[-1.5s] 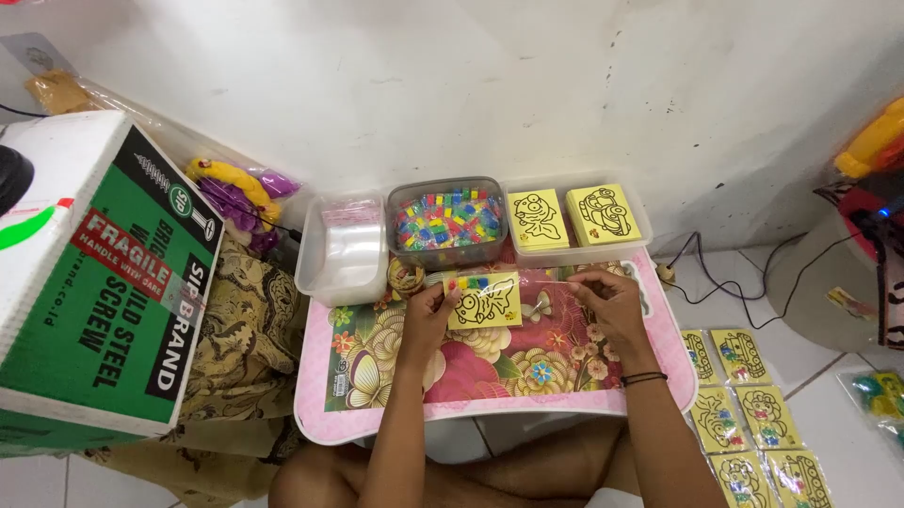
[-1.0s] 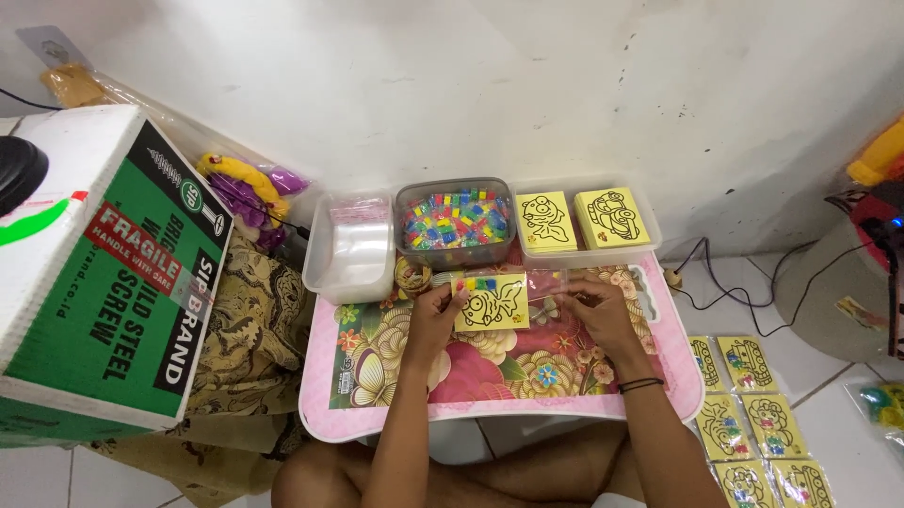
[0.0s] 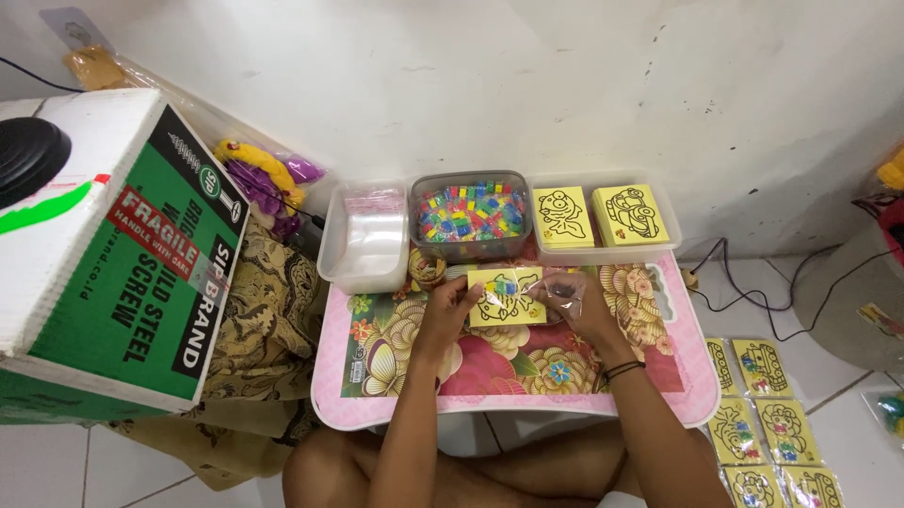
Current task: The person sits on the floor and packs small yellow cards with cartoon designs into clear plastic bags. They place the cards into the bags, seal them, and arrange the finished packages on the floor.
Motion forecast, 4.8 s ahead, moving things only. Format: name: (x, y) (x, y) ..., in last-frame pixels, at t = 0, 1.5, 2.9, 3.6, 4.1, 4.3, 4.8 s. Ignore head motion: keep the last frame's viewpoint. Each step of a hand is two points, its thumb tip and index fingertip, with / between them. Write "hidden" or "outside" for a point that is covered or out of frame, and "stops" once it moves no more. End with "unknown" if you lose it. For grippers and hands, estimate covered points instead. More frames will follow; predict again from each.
left hand: (479, 288)/(488, 288) (490, 303)/(490, 285) (495, 309)/(488, 289) stops
right hand: (528, 294)/(532, 293) (524, 313)/(521, 307) (520, 311)/(518, 299) (525, 315)/(521, 303) (521, 323)/(512, 299) (521, 314)/(515, 296) (519, 306)/(517, 294)

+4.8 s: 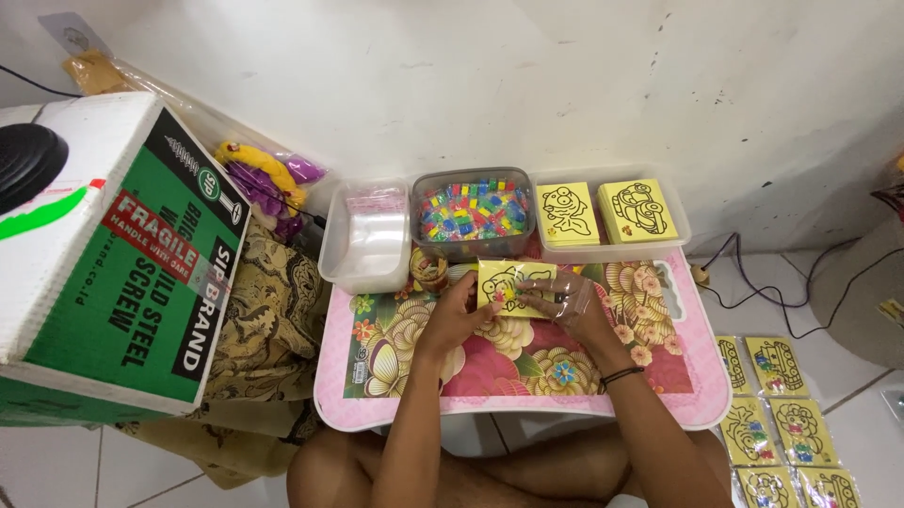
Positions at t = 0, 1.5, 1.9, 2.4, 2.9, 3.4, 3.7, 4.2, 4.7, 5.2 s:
left hand: (501, 308)/(498, 288) (495, 301)/(498, 280) (492, 302)/(495, 283) (490, 296)/(491, 281) (491, 296)/(495, 285) (496, 300)/(491, 288) (496, 298)/(490, 280) (487, 289)/(490, 272) (488, 290)/(489, 269) (489, 297)/(491, 276)
right hand: (523, 304)/(521, 291) (522, 298)/(527, 285) (519, 304)/(523, 294) (529, 302)/(530, 297) (526, 299)/(529, 287) (525, 304)/(524, 292) (523, 303)/(525, 289) (590, 263)/(551, 269) (609, 273)/(570, 251) (575, 266)/(572, 280)

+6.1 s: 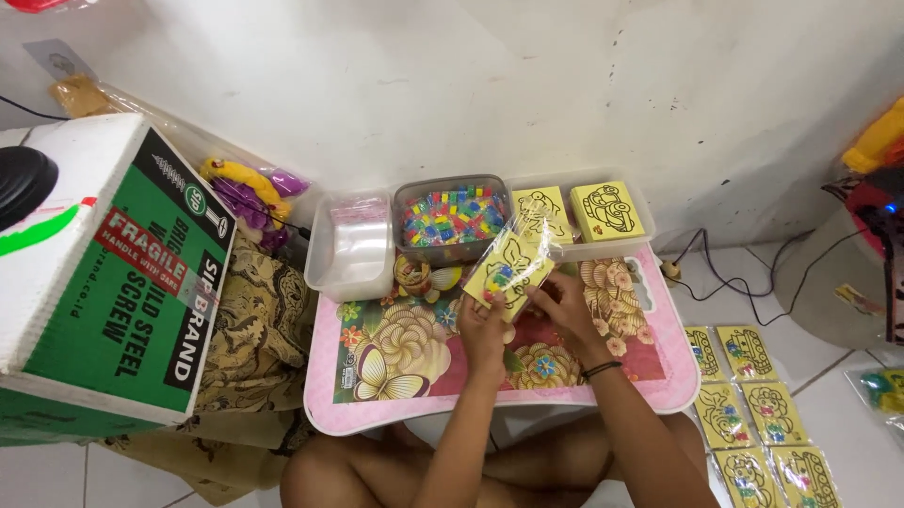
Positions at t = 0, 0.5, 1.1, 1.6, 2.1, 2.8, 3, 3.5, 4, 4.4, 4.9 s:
yellow fish card in clear bag with colored pieces: (508, 272) (526, 277) (511, 289) (511, 292) (514, 298) (514, 301) (514, 302) (512, 305) (512, 305) (512, 312) (515, 298)
left hand: (497, 296)/(485, 286) (501, 291)/(486, 278) (486, 278)/(475, 254) (487, 283)/(474, 259) (483, 283)/(473, 257) (484, 280)/(483, 272) (483, 279)/(483, 276) (480, 276)/(484, 281) (480, 273)/(481, 272) (491, 279)/(498, 275) (483, 281)/(488, 299)
right hand: (522, 288)/(530, 297) (543, 278)/(541, 279) (528, 278)/(537, 240) (534, 274)/(547, 229) (535, 275)/(538, 240) (533, 276)/(532, 261) (532, 276)/(531, 267) (534, 275)/(534, 274) (533, 274)/(529, 274) (528, 282)/(522, 281) (535, 266)/(532, 266)

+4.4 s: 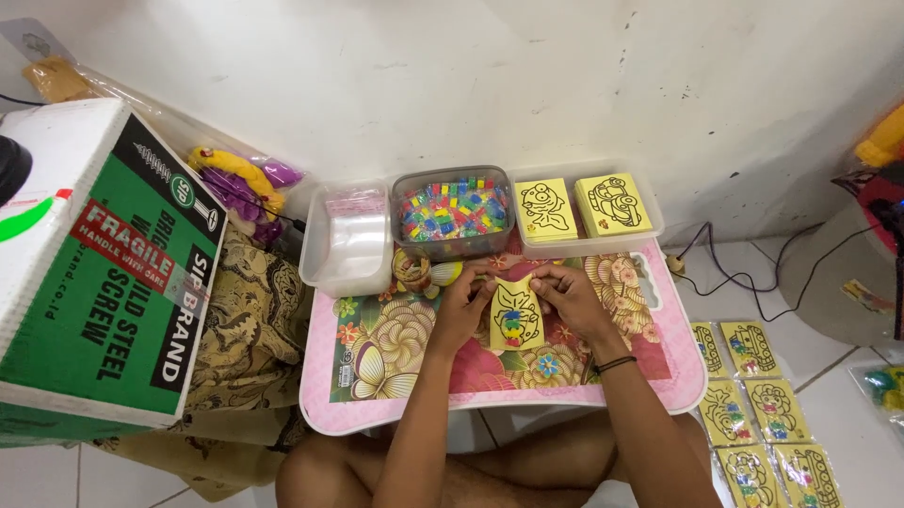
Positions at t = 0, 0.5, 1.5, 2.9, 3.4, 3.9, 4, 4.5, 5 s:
yellow fish card in clear bag with colored pieces: (516, 312) (518, 298) (518, 299) (841, 327) (828, 328) (769, 317) (764, 316) stops
left hand: (494, 278)/(502, 274) (486, 279)/(491, 298) (493, 283)/(491, 297) (482, 276)/(485, 291) (479, 286)/(483, 304) (464, 298)/(465, 317) (447, 307)/(448, 324) (431, 310)/(433, 326) (490, 290)/(490, 305)
right hand: (532, 282)/(526, 280) (540, 266)/(537, 265) (543, 266)/(540, 265) (877, 315)/(871, 323) (850, 313)/(842, 312) (783, 304)/(790, 306) (776, 302)/(781, 306) (765, 307)/(770, 315) (742, 331)/(770, 304)

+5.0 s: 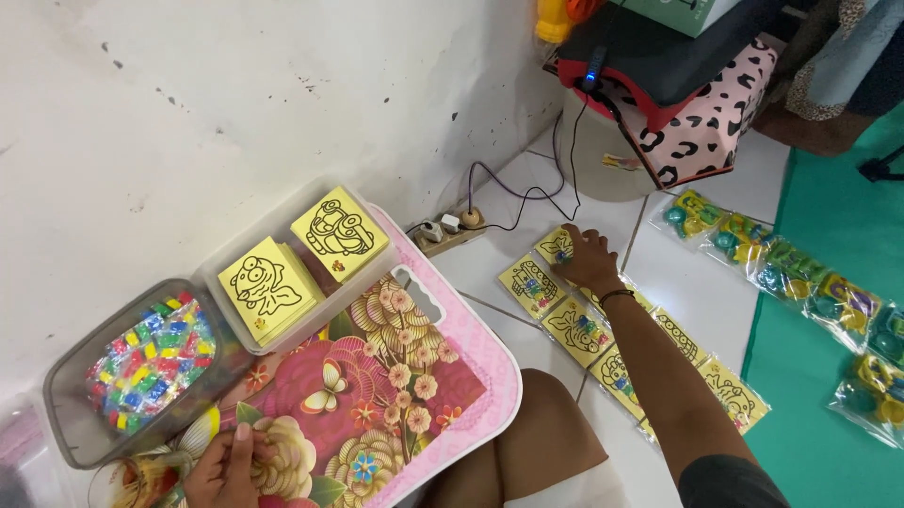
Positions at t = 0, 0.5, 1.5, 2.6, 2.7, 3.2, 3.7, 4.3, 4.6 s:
right hand: (556, 269)/(566, 227) (556, 272)/(564, 238) (527, 303)/(519, 281) (528, 303)/(518, 288) (527, 302)/(517, 289) (530, 301)/(516, 287) stops

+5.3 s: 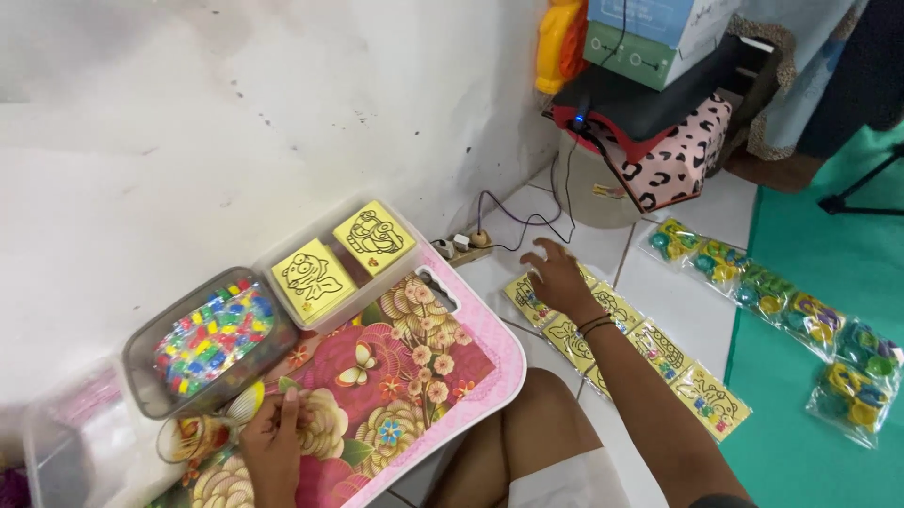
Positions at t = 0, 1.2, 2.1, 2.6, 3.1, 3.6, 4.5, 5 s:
empty clear plastic bag: hidden hidden hidden hidden (119, 425) (109, 431) (259, 418) (317, 429)
left hand: (291, 395)/(306, 401) (252, 430)/(254, 418) (79, 472)/(87, 459) (131, 452)/(129, 459) (133, 446)/(123, 455) (120, 444)/(106, 449) (202, 443)/(233, 438) (303, 442)/(310, 424)
right hand: (536, 278)/(525, 264) (303, 407)/(288, 385) (298, 382)/(306, 376) (297, 380)/(310, 377) (294, 381)/(303, 376) (297, 379)/(302, 373) (310, 365)/(294, 382) (319, 403)/(299, 392)

